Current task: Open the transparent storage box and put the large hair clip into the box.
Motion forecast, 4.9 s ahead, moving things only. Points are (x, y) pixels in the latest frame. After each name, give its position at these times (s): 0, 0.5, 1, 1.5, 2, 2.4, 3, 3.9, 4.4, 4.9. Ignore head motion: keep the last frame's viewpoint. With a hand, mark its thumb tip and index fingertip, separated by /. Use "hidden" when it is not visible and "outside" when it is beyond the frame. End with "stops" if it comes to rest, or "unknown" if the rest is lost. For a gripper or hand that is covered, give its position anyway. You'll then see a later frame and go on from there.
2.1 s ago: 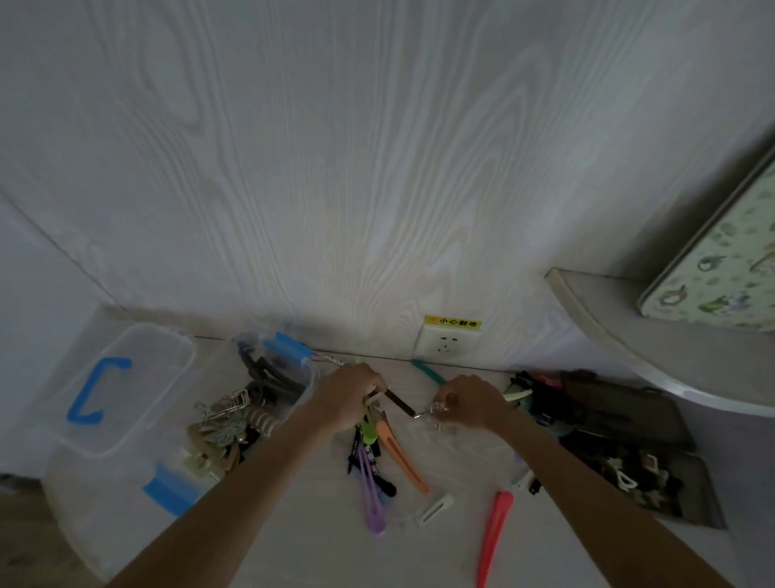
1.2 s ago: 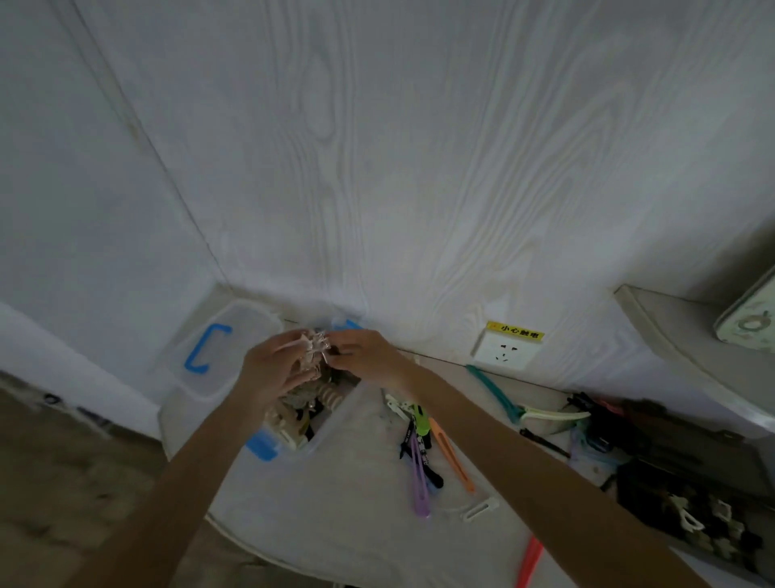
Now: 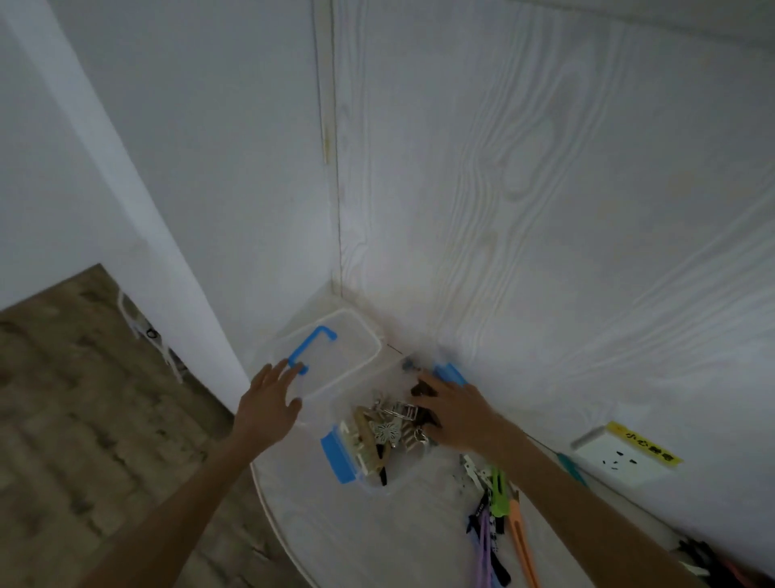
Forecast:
clear bin with blue latches: (394, 427) (406, 445) (406, 445) (406, 445) (406, 445) (406, 445) (419, 462) (344, 419) (322, 385) (314, 389)
clear lid with blue handle: (315, 352) (315, 352) (299, 366) (287, 392) (292, 398) (318, 390) (322, 404) (322, 404) hidden hidden
transparent box with white-rimmed hinged lid: (332, 352) (325, 353) (316, 367) (303, 384) (350, 323) (421, 335) (457, 356) (437, 352) (423, 465) (402, 433)
left hand: (300, 396)/(296, 358) (275, 376)/(273, 386) (260, 405)/(263, 395) (254, 420)/(255, 406) (253, 438)/(250, 432) (285, 434)/(267, 426) (438, 514)/(394, 398) (289, 411)/(304, 399) (294, 371)/(295, 348) (391, 496)/(397, 442)
right hand: (419, 421)/(406, 393) (383, 333)/(379, 334) (363, 336)/(361, 350) (340, 360)/(336, 336) (374, 339)/(381, 287) (449, 353)/(473, 308) (504, 360)/(514, 341) (499, 356)/(478, 356) (459, 437)/(450, 448) (461, 448)/(463, 469)

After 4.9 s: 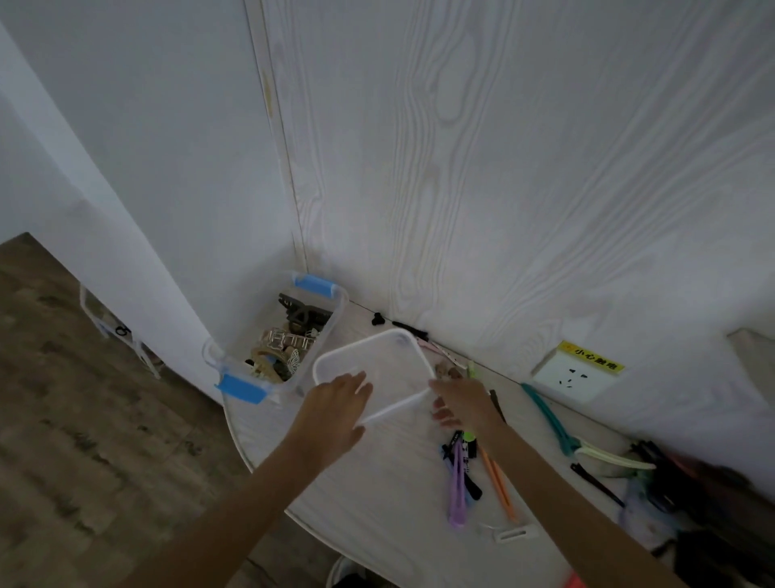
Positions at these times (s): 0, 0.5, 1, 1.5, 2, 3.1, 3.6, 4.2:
transparent box with white-rimmed hinged lid: (374, 378) (370, 376) (370, 377) (371, 379) (371, 378) (384, 411) (390, 401) (387, 387)
green hair clip: (469, 405) (469, 405) (469, 405) (469, 405) (469, 405) (469, 405) (469, 405) (493, 397)
left hand: (365, 431)/(368, 384) (365, 414)/(371, 385) (364, 424)/(379, 382) (364, 426)/(380, 388) (371, 409)/(383, 380) (354, 309)/(354, 306) (356, 323)/(367, 309) (366, 333)/(378, 294)
right hand: (429, 382)/(431, 400) (398, 391)/(394, 407) (400, 388)/(396, 408) (401, 387)/(401, 417) (404, 387)/(386, 417) (433, 452)/(443, 444) (453, 395)/(489, 379) (484, 390)/(485, 388)

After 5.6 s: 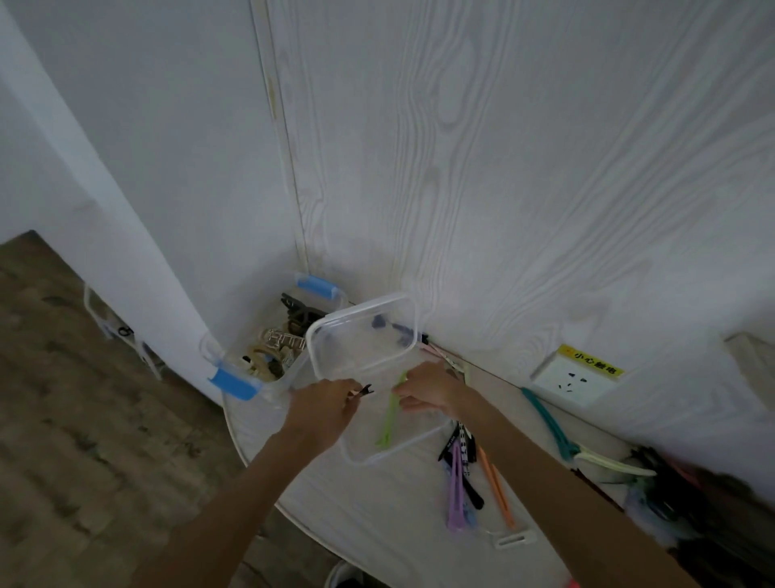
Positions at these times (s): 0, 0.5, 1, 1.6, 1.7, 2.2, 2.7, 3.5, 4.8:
purple hair clip: (457, 487) (458, 487) (487, 438) (390, 392) stops
orange hair clip: (496, 487) (501, 477) (528, 456) (402, 408) stops
flat dark bar hair clip: (362, 392) (367, 412) (367, 412) (367, 412) (367, 412) (367, 412) (367, 412) hidden hidden
straight black hair clip: hidden hidden hidden hidden (478, 414) (489, 415) (505, 415) (387, 370) (436, 400)
left hand: (359, 392)/(362, 383) (456, 457)/(436, 462) (475, 445)/(465, 436) (360, 391)/(369, 375) (384, 378)/(394, 369) (454, 394)/(464, 377) (461, 386)/(465, 388) (357, 388)/(361, 382) (451, 397)/(454, 394)
right hand: (392, 393)/(397, 391) (481, 463)/(496, 439) (498, 426)/(503, 431) (437, 381)/(425, 369) (475, 373)/(470, 367) (490, 420)/(494, 414) (512, 426)/(515, 425) (423, 393)/(417, 381) (487, 447)/(500, 377)

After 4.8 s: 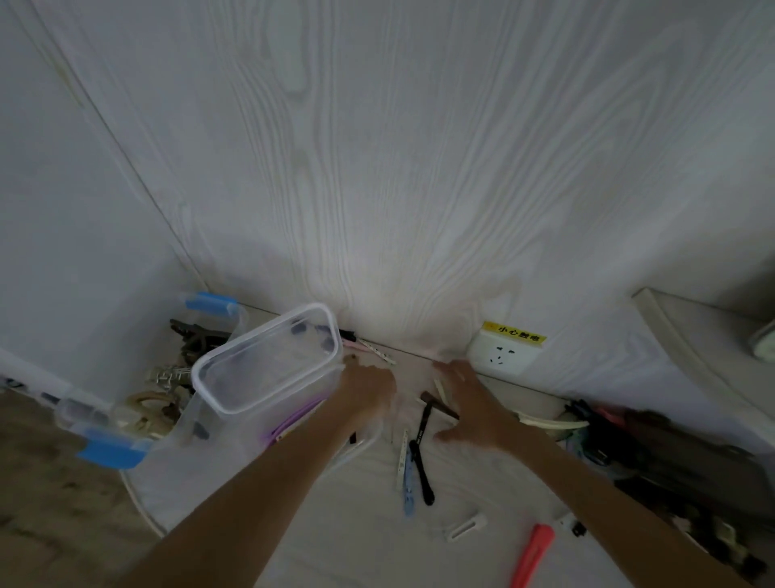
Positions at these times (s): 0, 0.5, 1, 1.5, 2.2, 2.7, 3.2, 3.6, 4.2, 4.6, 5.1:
large red hair clip: (532, 556) (532, 556) (532, 556) (532, 556) (532, 556) (532, 556) (532, 556) (532, 556) (532, 556) (521, 540) (466, 441)
long cream hair clip: (552, 422) (552, 422) (552, 422) (552, 422) (552, 422) (552, 422) (552, 422) (552, 422) (528, 433) (523, 435) (506, 407)
light blue hair clip: (408, 487) (408, 487) (408, 487) hidden hidden hidden (406, 399) (365, 407) (343, 426) stops
black hair clip with rounded end: (421, 473) (421, 473) (421, 473) (421, 473) (432, 423) (448, 425) (370, 401) (350, 440) stops
brown hair clip: (438, 405) (447, 407) (465, 379) (335, 406) (333, 414) (333, 414) (333, 414) hidden hidden hidden hidden
left hand: (384, 397)/(389, 390) (423, 443)/(398, 413) (415, 373)/(411, 382) (288, 407)/(290, 413) (417, 448)/(399, 418) (411, 446)/(411, 423) (301, 399)/(306, 398) (316, 395)/(326, 383) (487, 482)/(470, 465) (519, 531)/(504, 459) (483, 437)/(467, 429)
right hand: (429, 439)/(433, 361) (437, 417)/(445, 414) (462, 382)/(452, 383) (355, 397)/(340, 383) (432, 428)/(430, 407) (458, 419)/(455, 418) (386, 399)/(377, 391) (392, 398)/(374, 389) (542, 444)/(534, 428) (532, 439)/(524, 427) (510, 416)/(505, 412)

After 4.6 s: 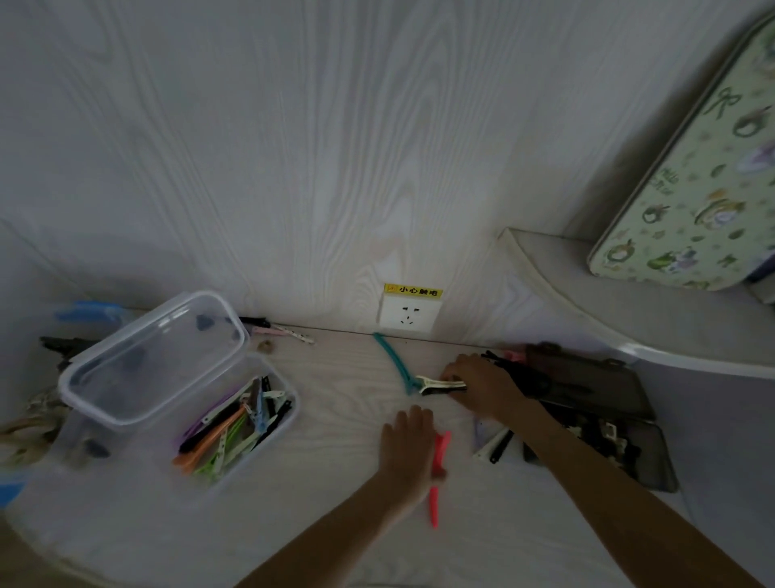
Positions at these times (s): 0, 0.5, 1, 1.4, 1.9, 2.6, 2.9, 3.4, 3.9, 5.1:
large red hair clip: (437, 476) (374, 399) (180, 385) (223, 396) (210, 410) stops
large teal hair clip: (397, 363) (397, 363) (397, 363) (333, 344) (378, 387) (232, 409) (236, 429) stops
long cream hair clip: (440, 384) (419, 362) (256, 388) (239, 409) (217, 436) stops
small white hair clip: (390, 481) (390, 481) (390, 481) (390, 481) (306, 460) (160, 424) hidden hidden hidden hidden
thin black hair clip: (501, 446) (501, 446) (501, 446) (501, 446) (501, 446) (501, 446) (501, 446) (501, 446) (436, 421) (408, 433)
lavender hair clip: (477, 420) (477, 420) (477, 420) (477, 420) (477, 420) (477, 420) (477, 420) (477, 420) hidden (390, 406)
pale mint hair clip: hidden hidden hidden hidden hidden (456, 387) (456, 387) (456, 387) (402, 401) (347, 390)
left hand: (443, 470)/(425, 410) (397, 393)/(385, 389) (205, 395)/(205, 391) (255, 384)/(253, 374) (317, 421)/(315, 409) (188, 415)/(189, 415) (201, 410)/(207, 412) (426, 398)/(457, 366) (396, 387)/(394, 381) (340, 389)/(336, 375)
right hand: (448, 386)/(442, 377) (426, 370)/(421, 367) (272, 382)/(258, 378) (352, 344)/(340, 334) (396, 386)/(398, 384) (258, 396)/(251, 387) (329, 377)/(316, 372) (519, 453)/(498, 417) (438, 416)/(434, 410) (415, 400)/(411, 388)

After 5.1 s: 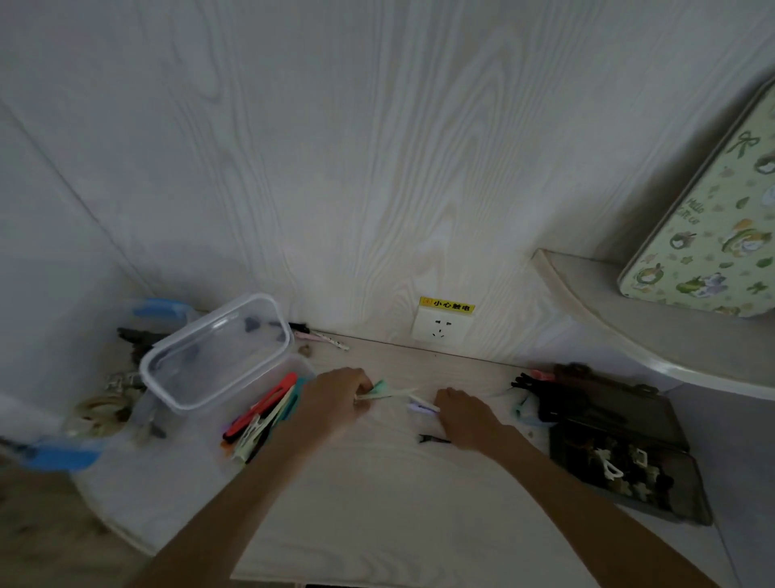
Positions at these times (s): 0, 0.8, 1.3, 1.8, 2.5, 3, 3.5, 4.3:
transparent box with white-rimmed hinged lid: (242, 394) (242, 394) (242, 394) (254, 394) (306, 391) (342, 378) (276, 391) (383, 352)
thin black hair clip: (435, 439) (435, 439) (420, 414) (367, 415) (297, 417) (297, 417) (297, 417) hidden
lavender hair clip: (423, 409) (288, 393) (288, 393) (288, 393) (288, 393) (288, 393) (288, 393) hidden
pale mint hair clip: (383, 392) (299, 418) (299, 418) (299, 418) (299, 418) (299, 418) (299, 418) hidden
pink hair clip: (320, 339) (320, 339) (320, 339) (312, 334) (384, 360) (370, 374) (285, 430) (285, 430)
left hand: (374, 392)/(370, 379) (272, 411)/(273, 404) (409, 420)/(411, 399) (226, 428)/(208, 424) (248, 430)/(231, 384) (290, 388)/(287, 357) (219, 415)/(214, 378) (323, 348)/(322, 344)
right hand: (442, 410)/(438, 399) (419, 408)/(408, 391) (425, 421)/(427, 419) (331, 355)/(323, 329) (400, 358)/(392, 360) (372, 370)/(359, 365) (396, 400)/(386, 401) (374, 364)/(367, 357)

